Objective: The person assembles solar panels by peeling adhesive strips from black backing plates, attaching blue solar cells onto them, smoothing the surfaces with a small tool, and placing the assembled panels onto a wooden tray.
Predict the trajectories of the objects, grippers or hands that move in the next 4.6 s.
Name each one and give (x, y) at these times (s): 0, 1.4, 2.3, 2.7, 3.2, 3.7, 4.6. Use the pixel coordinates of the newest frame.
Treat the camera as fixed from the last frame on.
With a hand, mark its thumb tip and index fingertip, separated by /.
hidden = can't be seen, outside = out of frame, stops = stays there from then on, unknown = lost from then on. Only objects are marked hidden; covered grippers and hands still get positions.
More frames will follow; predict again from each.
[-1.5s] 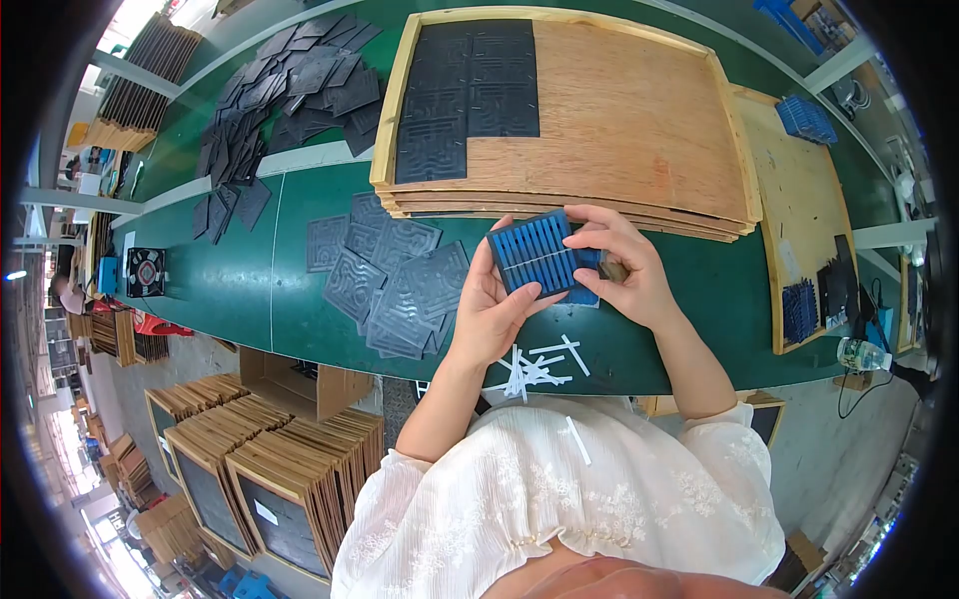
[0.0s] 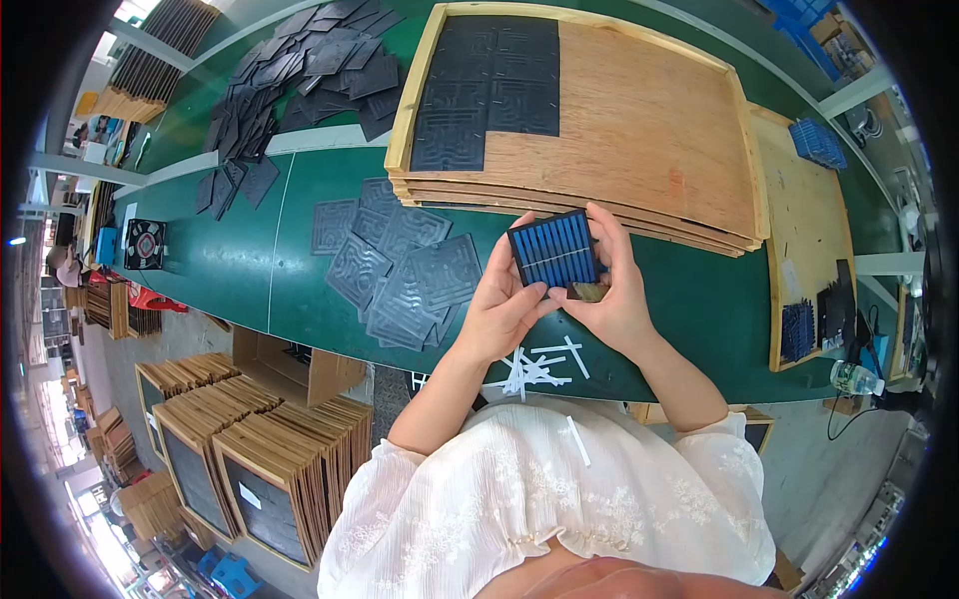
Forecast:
small olive smoothing tool: (590, 291) (593, 291) (601, 286) (601, 285) (599, 285) (601, 274) (641, 256)
left hand: (547, 287)/(527, 216) (549, 285)/(520, 215) (548, 283)/(518, 213) (548, 283)/(518, 213) (543, 278)/(520, 216) (549, 282)/(547, 232) (532, 267)/(536, 267)
right hand: (554, 294)/(589, 205) (560, 293)/(583, 211) (569, 289)/(591, 209) (567, 287)/(589, 210) (564, 290)/(589, 208) (563, 281)/(598, 201) (602, 261)/(609, 217)

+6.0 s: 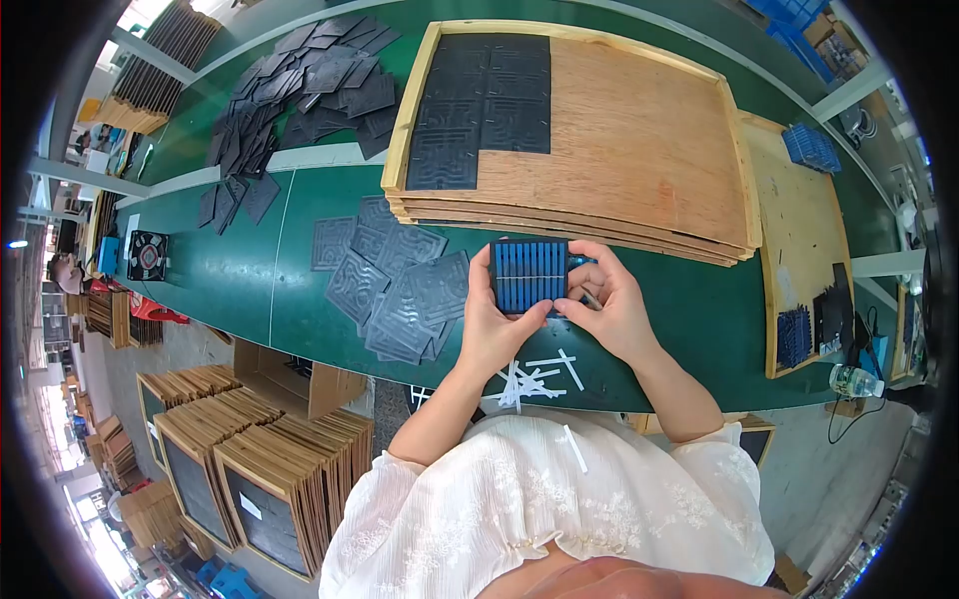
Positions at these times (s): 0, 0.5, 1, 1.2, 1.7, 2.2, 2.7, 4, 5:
solar panel with black backing: (529, 277) (529, 278) (553, 273) (559, 277) (552, 266) (515, 155) stops
black backing plate: (439, 285) (439, 285) (439, 285) (439, 285) (439, 285) (439, 285) (443, 291) (539, 327) (498, 264)
small olive smoothing tool: (589, 298) (589, 299) (609, 277) (615, 275) (592, 288) (549, 161) (604, 235) hidden (604, 314)
left hand: (547, 302)/(501, 243) (548, 302)/(504, 238) (518, 281)/(527, 291) (523, 284)/(532, 294) (506, 273)/(531, 271) (516, 286)/(550, 281) (458, 326)/(441, 257) (509, 298)/(558, 297) (478, 272)/(489, 214)
right hand: (559, 306)/(567, 250) (559, 306)/(567, 251) (574, 289)/(583, 241) (579, 280)/(587, 236) (540, 336)/(542, 211) (519, 191)/(522, 107) (557, 238)/(563, 171) (541, 365)/(557, 343) (574, 320)/(576, 279)

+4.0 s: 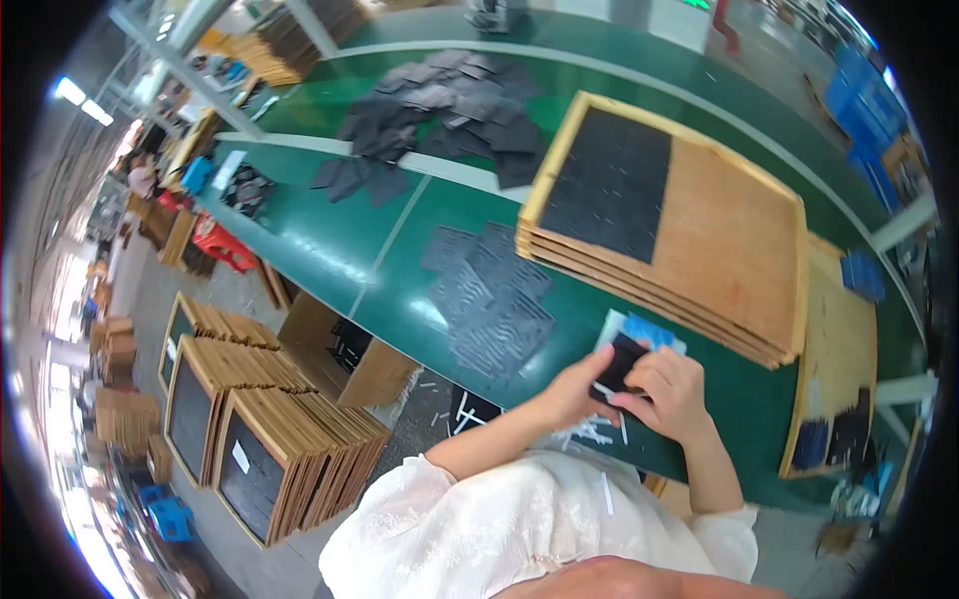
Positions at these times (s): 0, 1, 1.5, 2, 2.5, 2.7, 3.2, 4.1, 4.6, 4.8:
black backing plate: (619, 370) (604, 308) (599, 304) (596, 303) (636, 340) (636, 339) (635, 339) (637, 338) stops
left hand: (601, 340)/(635, 353) (591, 308)/(604, 267) (600, 348)/(590, 263) (599, 344)/(586, 263) (627, 377)/(631, 294) (626, 377)/(631, 294) (628, 377)/(629, 292) (635, 379)/(633, 296) (624, 342)/(634, 298) (624, 342)/(633, 298)
right hand: (613, 400)/(633, 383) (643, 375)/(656, 339) (640, 377)/(653, 330) (645, 381)/(662, 330) (640, 376)/(661, 318) (639, 375)/(660, 317) (640, 375)/(658, 316) (645, 368)/(660, 314) stops

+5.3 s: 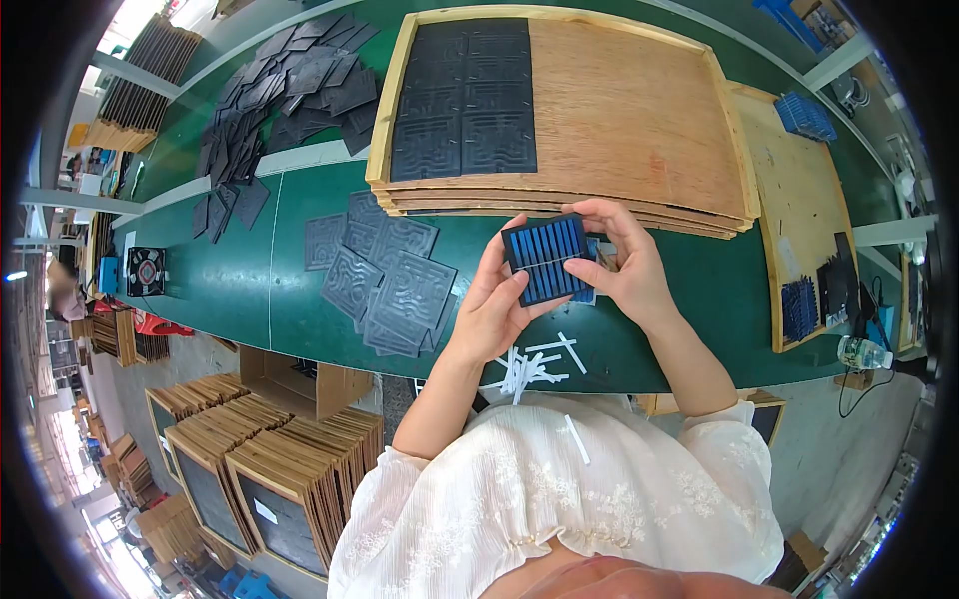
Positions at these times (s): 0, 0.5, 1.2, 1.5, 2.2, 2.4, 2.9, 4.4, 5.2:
small olive smoothing tool: (607, 258) (610, 253) (595, 275) (577, 285) (577, 286) (577, 286) (579, 286) (603, 261) (592, 265)
right hand: (566, 268)/(575, 210) (574, 261)/(581, 208) (555, 283)/(577, 200) (538, 294)/(575, 199) (540, 294)/(572, 200) (542, 290)/(571, 200) (543, 290)/(569, 200) (570, 260)/(580, 201) (552, 273)/(574, 202)

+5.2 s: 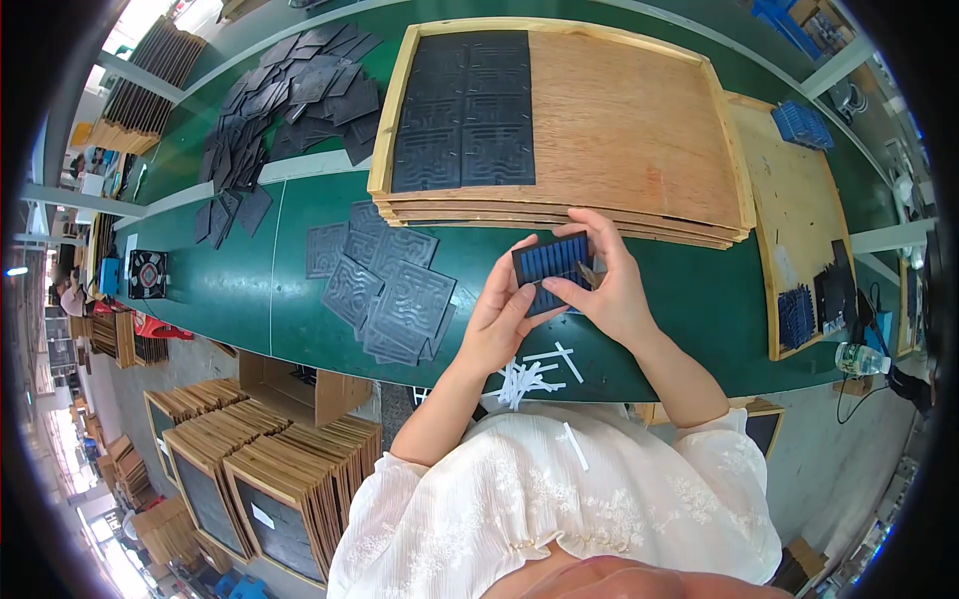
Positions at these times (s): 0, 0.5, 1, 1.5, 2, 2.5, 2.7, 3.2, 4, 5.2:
black backing plate: (553, 270) (542, 270) (552, 267) (554, 280) (574, 53) (555, 49) stops
black backing plate: (412, 305) (412, 305) (412, 305) (412, 305) (412, 305) (412, 305) (412, 305) (414, 308) (527, 329) (481, 269)
small olive smoothing tool: (589, 276) (620, 257) (627, 259) (613, 149) (594, 70) (582, 56) (580, 57) (637, 216) hidden (590, 305)
left hand: (532, 288)/(528, 237) (521, 283)/(519, 231) (515, 279)/(514, 275) (514, 277)/(520, 281) (517, 289)/(532, 268) (523, 294)/(539, 275) (527, 296)/(542, 275) (436, 330)/(386, 289) (487, 303)/(551, 311) (497, 320)/(460, 221)
right hand: (549, 283)/(572, 214) (579, 267)/(583, 227) (587, 260)/(596, 218) (543, 350)/(538, 232) (573, 87)/(587, 32) (558, 61)/(575, 24) (558, 62)/(573, 28) (597, 204)/(606, 160) (535, 302)/(557, 282) (566, 314)/(562, 261)

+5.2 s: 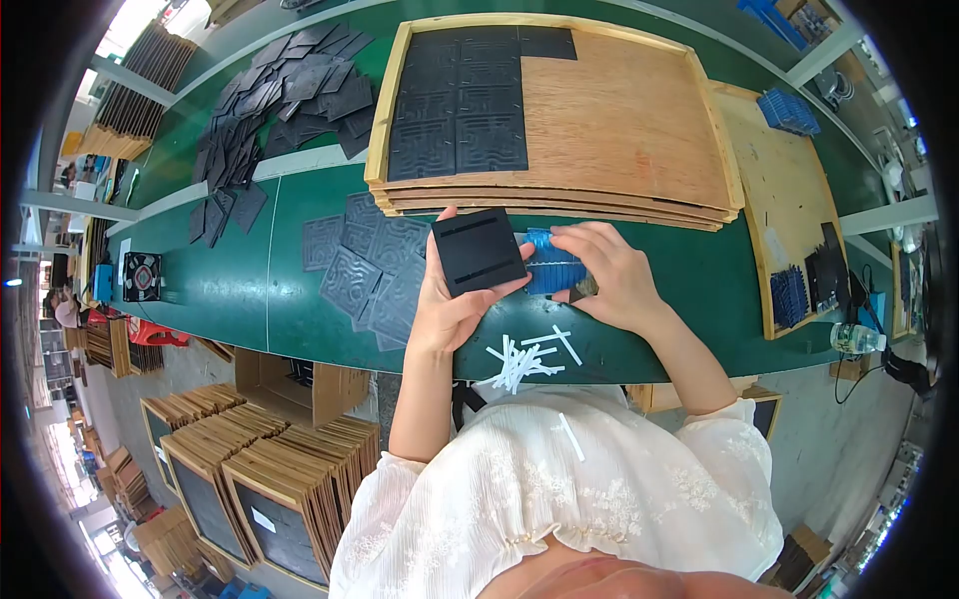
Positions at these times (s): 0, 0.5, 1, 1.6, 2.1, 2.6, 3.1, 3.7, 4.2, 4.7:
black backing plate: (478, 252) (471, 243) (483, 245) (533, 262) stops
left hand: (496, 299)/(456, 205) (493, 285)/(445, 205) (509, 285)/(461, 207) (539, 306)/(508, 214) (538, 305)/(506, 213) (540, 304)/(506, 213) (541, 303)/(509, 212) (544, 306)/(516, 216) stops
right hand: (562, 295)/(557, 241) (563, 295)/(554, 240) (563, 303)/(562, 233) (545, 303)/(546, 234) (546, 301)/(545, 232) (549, 298)/(544, 234) (550, 299)/(547, 233) (553, 298)/(546, 229) (555, 294)/(549, 228) (555, 288)/(548, 225)

